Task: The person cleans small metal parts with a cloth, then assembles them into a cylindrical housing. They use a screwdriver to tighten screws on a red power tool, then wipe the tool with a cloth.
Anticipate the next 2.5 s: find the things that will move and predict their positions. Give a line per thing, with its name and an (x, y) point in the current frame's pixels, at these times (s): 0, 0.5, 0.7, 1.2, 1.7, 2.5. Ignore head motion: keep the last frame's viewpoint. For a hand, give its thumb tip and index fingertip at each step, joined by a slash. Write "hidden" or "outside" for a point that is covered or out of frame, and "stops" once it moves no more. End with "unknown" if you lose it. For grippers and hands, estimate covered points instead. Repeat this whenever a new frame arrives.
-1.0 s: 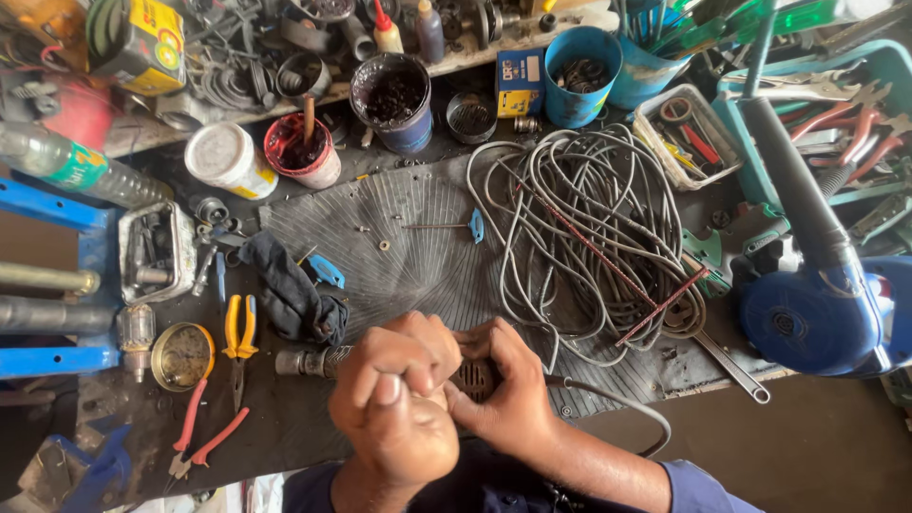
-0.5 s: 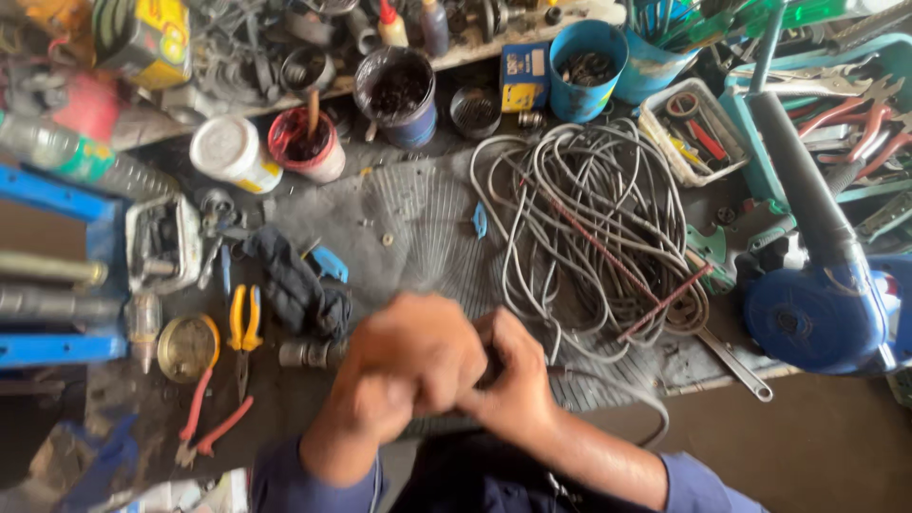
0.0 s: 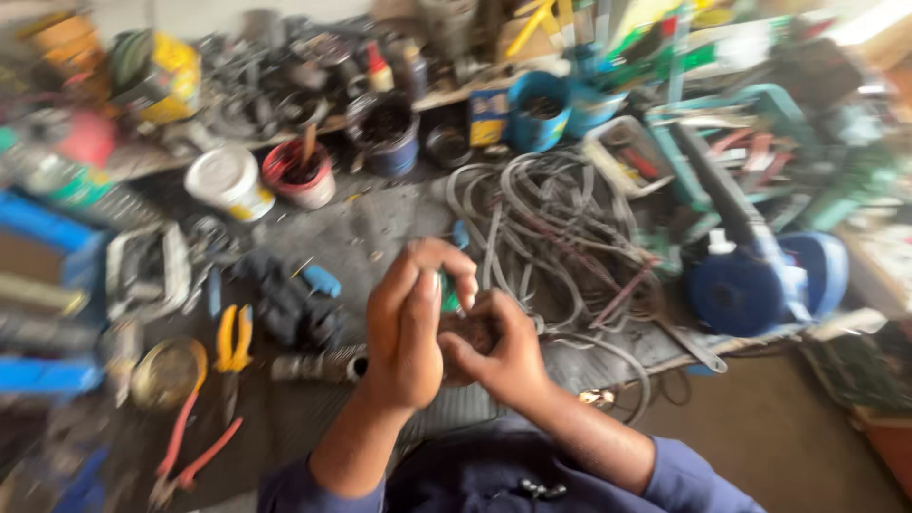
green-handled screwdriver: (450, 296) (409, 294) (393, 293) (301, 339) (345, 361) (380, 422)
red power tool: (462, 346) (429, 356) (411, 369) (397, 361) (414, 362) (410, 354)
left hand: (429, 277)/(463, 278) (402, 284)/(420, 313) (385, 269)/(404, 258) (328, 359)/(285, 284) (366, 382)/(346, 319) (397, 468)/(413, 439)
right hand: (446, 341)/(465, 314) (421, 355)/(447, 320) (402, 400)/(436, 325) (383, 396)/(416, 306) (392, 396)/(423, 311) (403, 390)/(423, 310)

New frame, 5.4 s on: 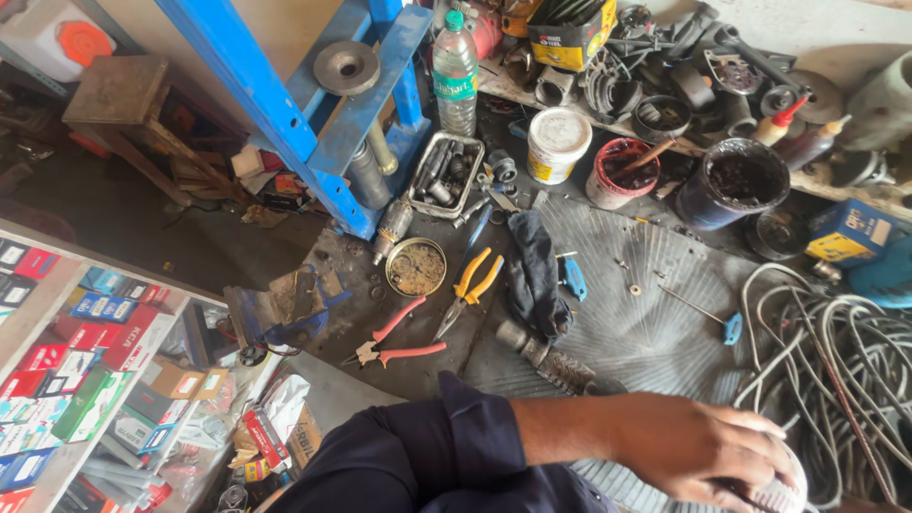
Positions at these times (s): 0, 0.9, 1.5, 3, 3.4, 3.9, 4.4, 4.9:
green-handled screwdriver: hidden outside (758, 448) (588, 455) (584, 453) (557, 364) (588, 323) hidden
red power tool: (741, 477) (726, 483) (685, 461) stops
left hand: outside/(759, 496) outside/(758, 488) (659, 345)/(669, 348) (540, 367)/(550, 372) (546, 397)/(560, 403) (570, 356)/(566, 356) (580, 329)/(573, 317) (635, 298)/(628, 297)
right hand: outside/(881, 512) outside (780, 486)/(812, 495) (581, 483)/(598, 473) (579, 480)/(600, 473) (560, 490)/(566, 478) outside outside

